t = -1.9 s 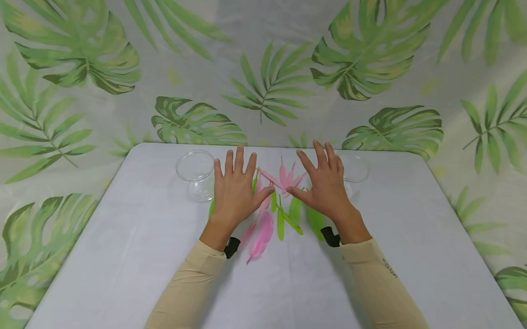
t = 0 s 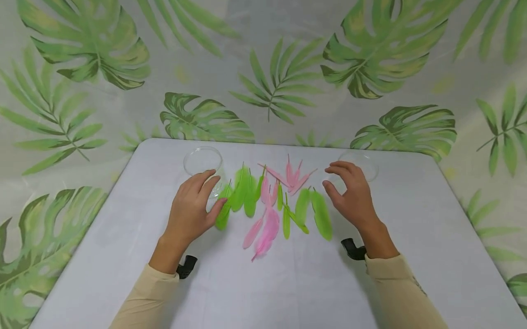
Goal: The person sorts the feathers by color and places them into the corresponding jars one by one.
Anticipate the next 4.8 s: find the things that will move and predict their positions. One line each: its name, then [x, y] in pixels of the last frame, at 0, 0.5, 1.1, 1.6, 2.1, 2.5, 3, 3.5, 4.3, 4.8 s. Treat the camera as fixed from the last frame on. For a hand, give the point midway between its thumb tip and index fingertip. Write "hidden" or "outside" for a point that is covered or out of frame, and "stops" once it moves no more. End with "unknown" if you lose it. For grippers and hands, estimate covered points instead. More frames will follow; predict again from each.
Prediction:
small green feather: [297, 221] [297, 221] [297, 221] [297, 221] [297, 221] [297, 221] [298, 220] [299, 218] [281, 186] [274, 165]
left hand: [225, 188] [199, 174] [203, 167] stops
right hand: [327, 177] [317, 175] [288, 176] [291, 183] [294, 185] [291, 200] [285, 203] [284, 200] [294, 171] [292, 152]

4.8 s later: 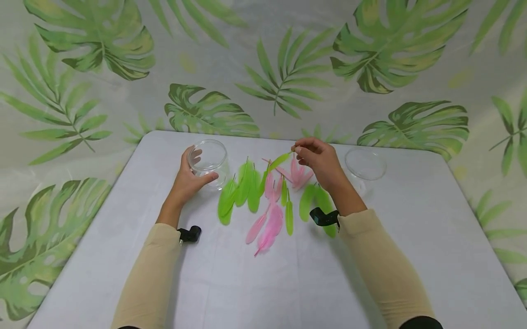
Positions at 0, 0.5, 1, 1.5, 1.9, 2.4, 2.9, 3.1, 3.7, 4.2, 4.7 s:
small green feather: [279, 161] [250, 150] [222, 147] [215, 155] [213, 157] [211, 156] [219, 175] stops
right hand: [298, 148] [272, 137] [245, 135] [235, 144] [231, 147] [227, 147] [240, 146] [254, 152] [304, 175] [321, 192] [323, 197]

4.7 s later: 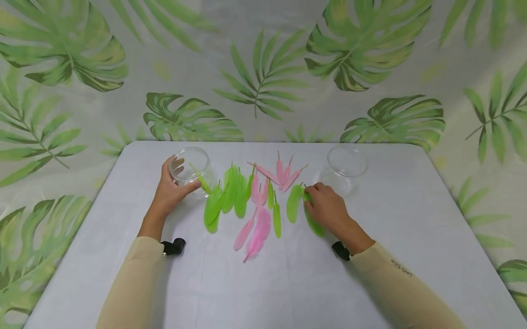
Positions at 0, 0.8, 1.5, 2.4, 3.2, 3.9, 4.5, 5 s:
large green feather: [314, 216] [314, 216] [314, 209] [303, 191] [289, 184] [274, 169] [247, 155] [213, 150]
right hand: [309, 197] [314, 200] [311, 189] [301, 170] [294, 152] [293, 151] [274, 138] [241, 133]

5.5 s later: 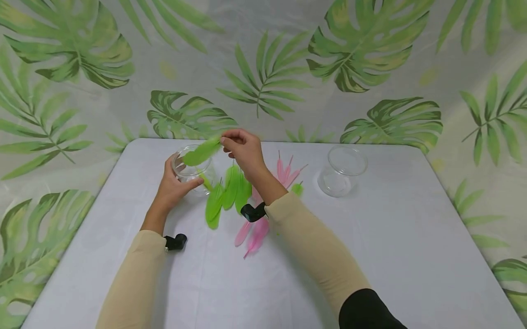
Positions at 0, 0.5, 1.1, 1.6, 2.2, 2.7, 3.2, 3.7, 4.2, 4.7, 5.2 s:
large green feather: [203, 152] [203, 157] [204, 161] [209, 169] stops
medium green feather: [296, 190] [296, 190] [296, 190] [296, 190] [296, 190] [296, 190] [300, 198] [309, 198] [311, 196] [305, 192] [284, 178]
right hand: [225, 139] [221, 144] [213, 145] [228, 152] [285, 164] [302, 179] [303, 182] [304, 182] [299, 179] [298, 170] [291, 159]

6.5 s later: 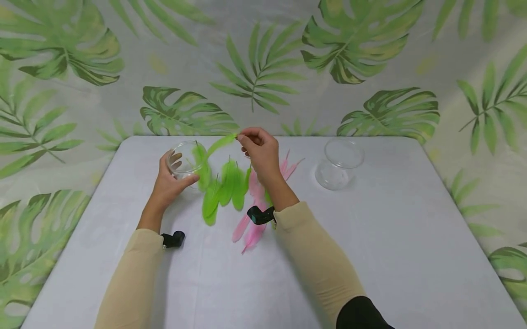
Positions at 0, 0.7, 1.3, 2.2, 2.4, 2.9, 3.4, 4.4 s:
medium green feather: [220, 144] [200, 150] [198, 157] stops
narrow green feather: [274, 213] [274, 213] [274, 213] [274, 213] [274, 213] [274, 213] [275, 214] [294, 213]
right hand: [242, 136] [218, 142] [211, 149] [260, 156] [271, 168] [278, 185] [277, 188] [282, 189]

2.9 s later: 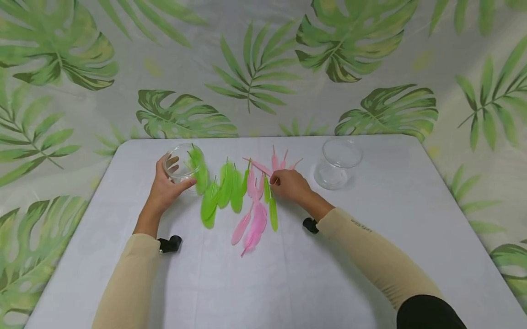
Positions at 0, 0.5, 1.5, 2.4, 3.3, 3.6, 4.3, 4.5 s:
narrow green feather: [273, 215] [273, 215] [292, 213] [285, 196] [264, 168] [255, 158] [231, 146] [219, 145]
right hand: [276, 185] [275, 189] [280, 190] [287, 167] [279, 141] [273, 132] [250, 119] [239, 120]

